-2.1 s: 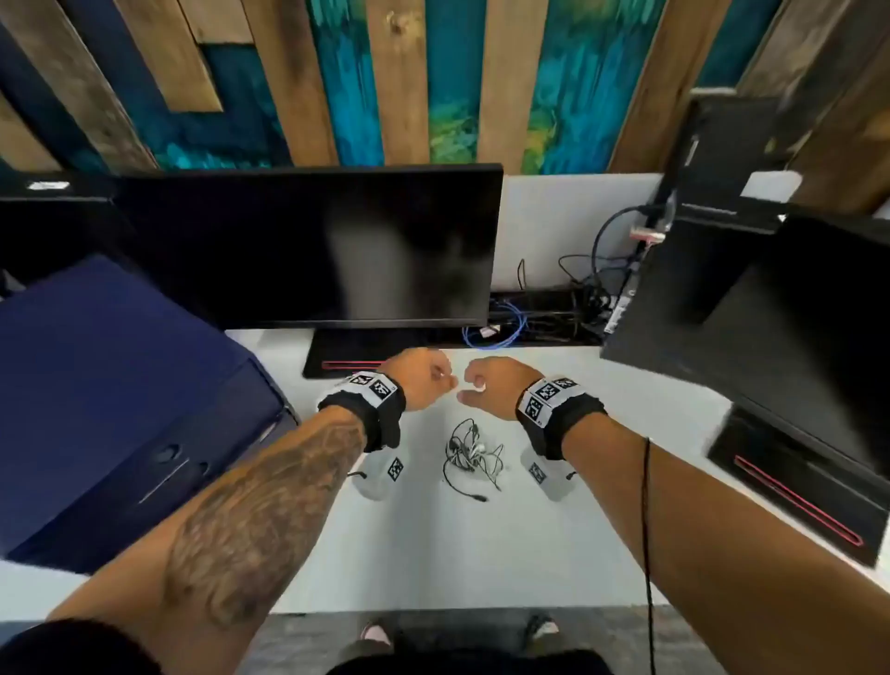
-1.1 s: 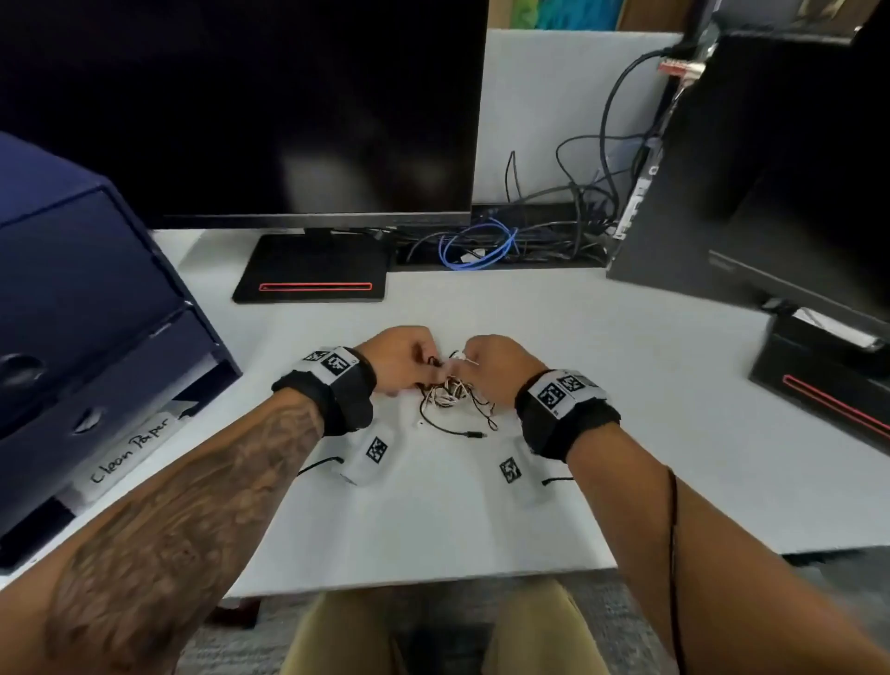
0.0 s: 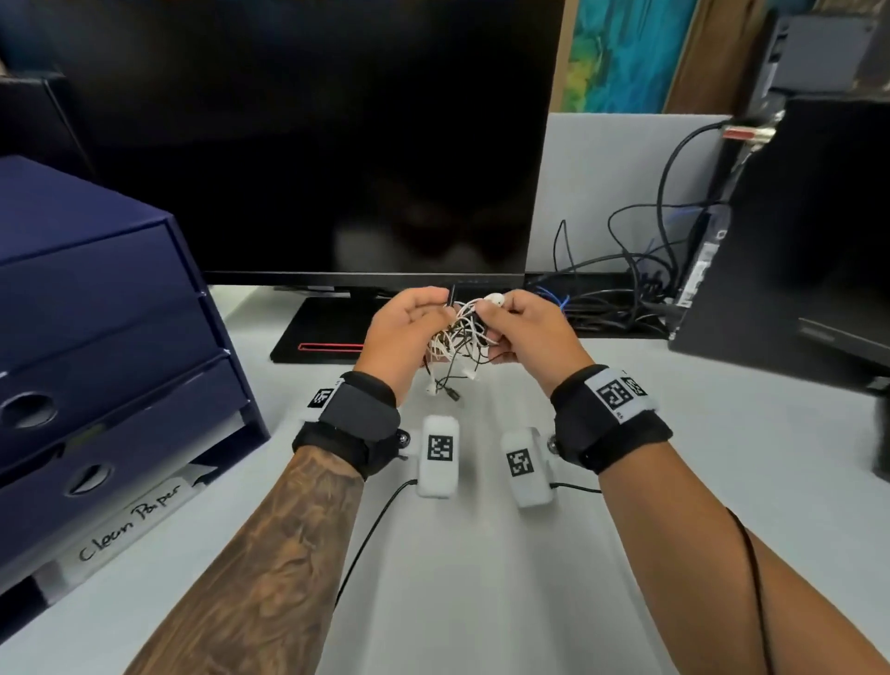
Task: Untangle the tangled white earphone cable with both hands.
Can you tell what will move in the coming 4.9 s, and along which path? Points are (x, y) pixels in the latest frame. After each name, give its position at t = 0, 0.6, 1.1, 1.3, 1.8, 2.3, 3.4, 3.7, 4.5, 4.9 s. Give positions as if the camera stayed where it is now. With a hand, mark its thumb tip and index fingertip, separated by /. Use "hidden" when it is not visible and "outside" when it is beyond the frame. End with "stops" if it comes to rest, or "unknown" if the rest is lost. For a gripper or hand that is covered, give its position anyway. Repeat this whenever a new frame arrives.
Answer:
tangled white and black earphones: (460, 338) (467, 366) (474, 353) (474, 346) (454, 340) (453, 332) (428, 313) (448, 311) (449, 324) (469, 328)
left hand: (448, 311)/(447, 296) (454, 348)/(459, 333) (451, 328)/(463, 339) (455, 347)/(458, 339) (434, 341)/(442, 340) (432, 335)/(438, 335) (406, 334)/(410, 326) (436, 334)/(437, 328) (418, 341)/(414, 332) (440, 339)/(440, 329)
right hand: (479, 302)/(488, 320) (483, 345)/(471, 342) (498, 334)/(490, 333) (501, 327)/(486, 325) (486, 338)/(475, 348) (500, 336)/(496, 332) (526, 335)/(530, 325) (491, 336)/(483, 334) (564, 327)/(556, 323) (535, 317)/(531, 308)

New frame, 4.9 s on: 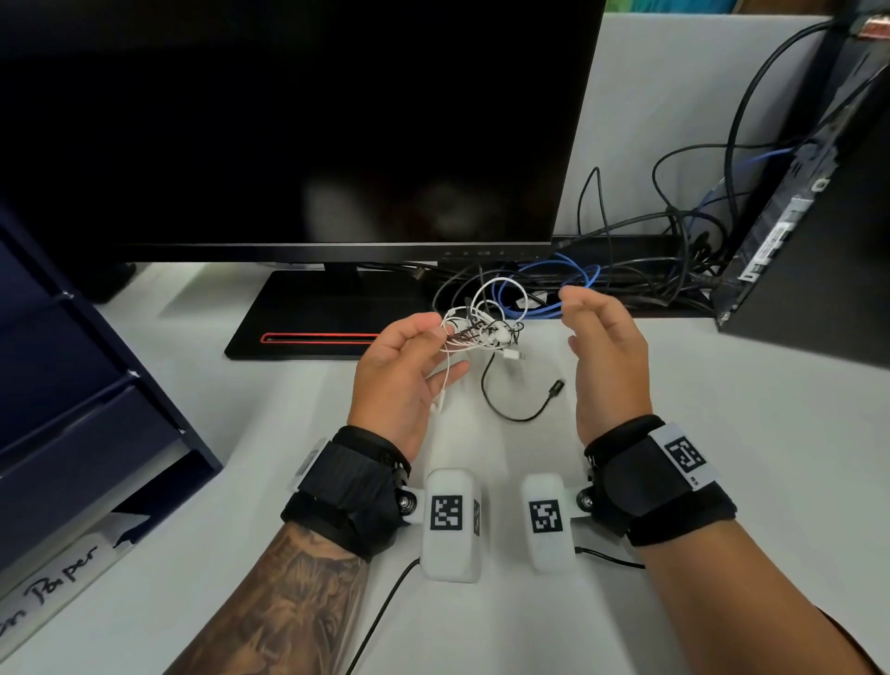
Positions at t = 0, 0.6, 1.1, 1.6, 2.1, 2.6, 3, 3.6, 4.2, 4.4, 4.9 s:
tangled white and black earphones: (484, 326) (485, 352) (489, 334) (485, 332) (491, 347) (481, 353) (482, 350) (469, 338) (453, 366) (458, 366) (474, 380)
left hand: (441, 333)/(441, 321) (448, 338)/(459, 317) (460, 328)/(462, 331) (457, 339)/(462, 331) (459, 341)/(466, 328) (446, 336)/(467, 329) (437, 334)/(455, 324) (378, 338)/(386, 320) (373, 338)/(376, 318) (395, 332)/(405, 313) (427, 324)/(442, 310)
right hand: (566, 302)/(562, 291) (503, 339)/(499, 332) (513, 327)/(523, 332) (512, 324)/(522, 325) (526, 326)/(523, 319) (498, 341)/(498, 344) (516, 338)/(514, 335) (616, 299)/(628, 298) (582, 297)/(582, 300) (541, 320)/(536, 317) (485, 359)/(483, 344)

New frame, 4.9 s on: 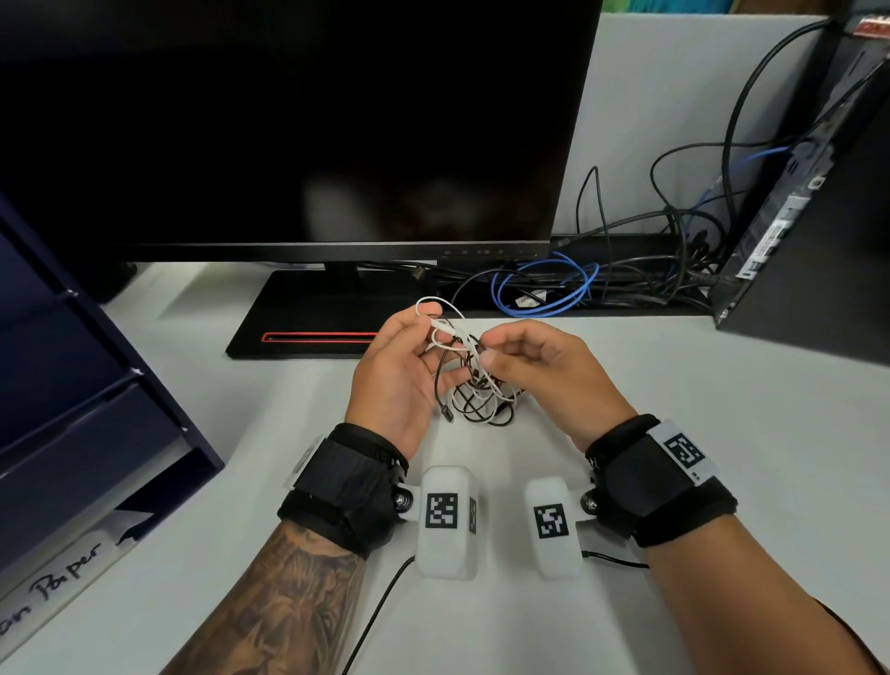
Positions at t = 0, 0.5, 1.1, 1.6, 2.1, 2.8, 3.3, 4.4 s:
tangled white and black earphones: (474, 377) (497, 372) (487, 365) (496, 372) (488, 365) (471, 356) (457, 344) (482, 353)
left hand: (427, 322)/(443, 308) (468, 329)/(462, 308) (472, 331)/(472, 331) (486, 350)/(478, 354) (476, 343)/(475, 342) (454, 328)/(463, 329) (425, 316)/(445, 315) (455, 334)/(475, 325)
right hand: (485, 357)/(483, 341) (506, 334)/(508, 328) (506, 340)/(500, 316) (505, 337)/(495, 323) (495, 346)/(495, 337) (578, 305)/(609, 288) (571, 312)/(572, 286) (507, 328)/(498, 323)

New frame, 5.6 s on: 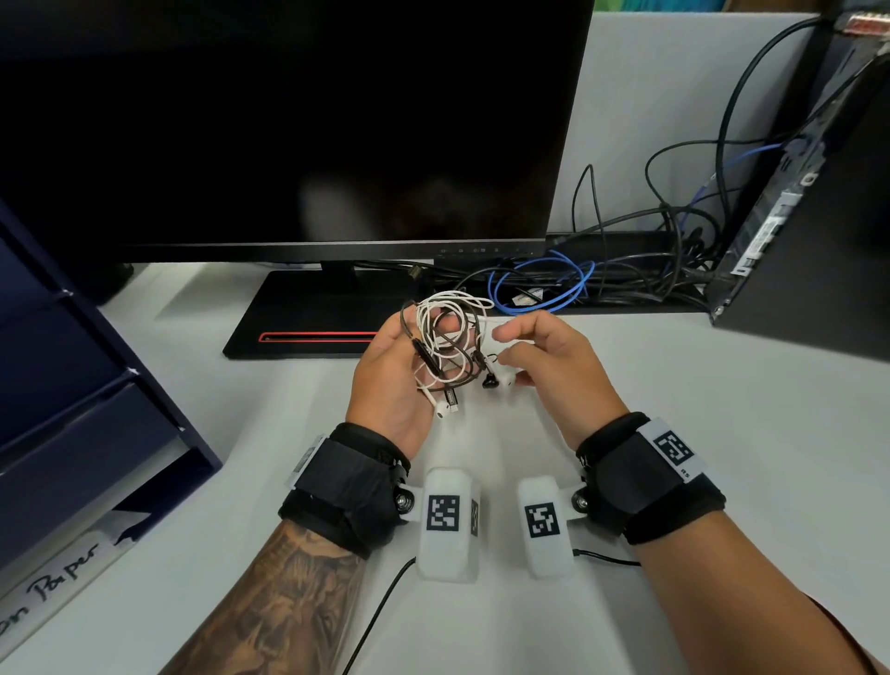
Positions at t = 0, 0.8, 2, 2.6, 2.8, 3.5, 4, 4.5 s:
tangled white and black earphones: (449, 341) (430, 334) (447, 339) (466, 372) (476, 385) (478, 389) (477, 393) (481, 400)
left hand: (437, 326)/(445, 307) (408, 321)/(414, 301) (422, 324)/(434, 311) (434, 308)/(440, 296) (469, 338)/(475, 312) (471, 336)/(465, 313) (456, 327)/(480, 336) (470, 336)/(485, 344)
right hand: (505, 351)/(499, 339) (505, 331)/(504, 316) (524, 308)/(512, 321) (501, 329)/(487, 316) (495, 337)/(482, 317) (494, 335)/(488, 330) (497, 328)/(486, 330) (493, 339)/(482, 331)

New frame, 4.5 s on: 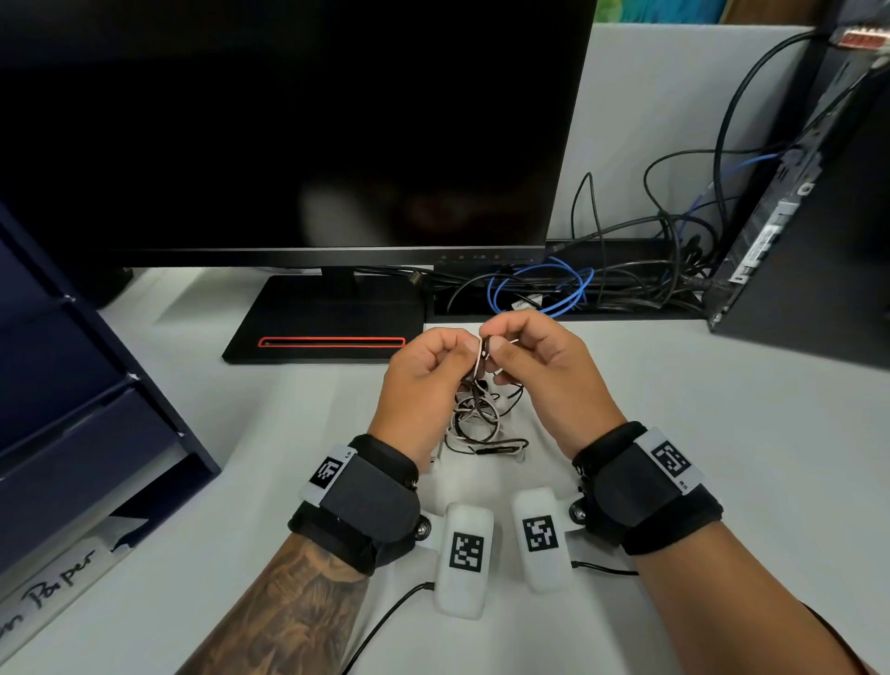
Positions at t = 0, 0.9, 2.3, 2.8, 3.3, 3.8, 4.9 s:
tangled white and black earphones: (481, 406) (466, 390) (476, 387) (482, 377) (460, 366) (464, 350) (484, 375)
left hand: (470, 342)/(485, 351) (439, 329)/(455, 326) (431, 340)/(454, 322) (412, 322)/(442, 315) (393, 301)/(449, 306) (440, 314)/(461, 311) (462, 347)/(474, 334)
right hand: (493, 346)/(482, 337) (503, 342)/(492, 338) (511, 345)/(500, 348) (513, 343)/(501, 346) (502, 355)/(491, 353) (483, 355)/(506, 349) (503, 358)/(505, 347)

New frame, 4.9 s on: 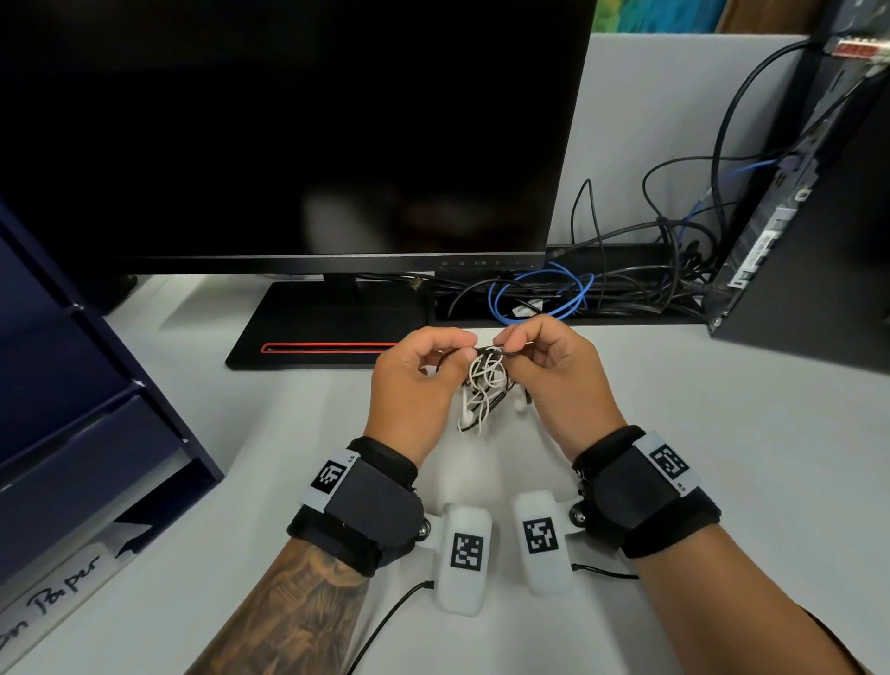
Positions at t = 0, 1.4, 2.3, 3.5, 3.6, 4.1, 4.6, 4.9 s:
tangled white and black earphones: (485, 380) (445, 356) (437, 336) (448, 336) (452, 338) (428, 327) (448, 328) (459, 341)
left hand: (464, 352)/(475, 339) (410, 338)/(412, 326) (427, 340)/(432, 315) (457, 357)/(453, 324) (453, 360)/(455, 328) (432, 341)/(431, 315) (449, 330)/(457, 335) (462, 344)/(471, 342)
right hand: (504, 363)/(506, 352) (519, 337)/(505, 326) (493, 353)/(480, 355) (495, 346)/(494, 344) (506, 338)/(507, 336) (516, 333)/(509, 330) (499, 342)/(493, 345) (499, 342)/(495, 339)

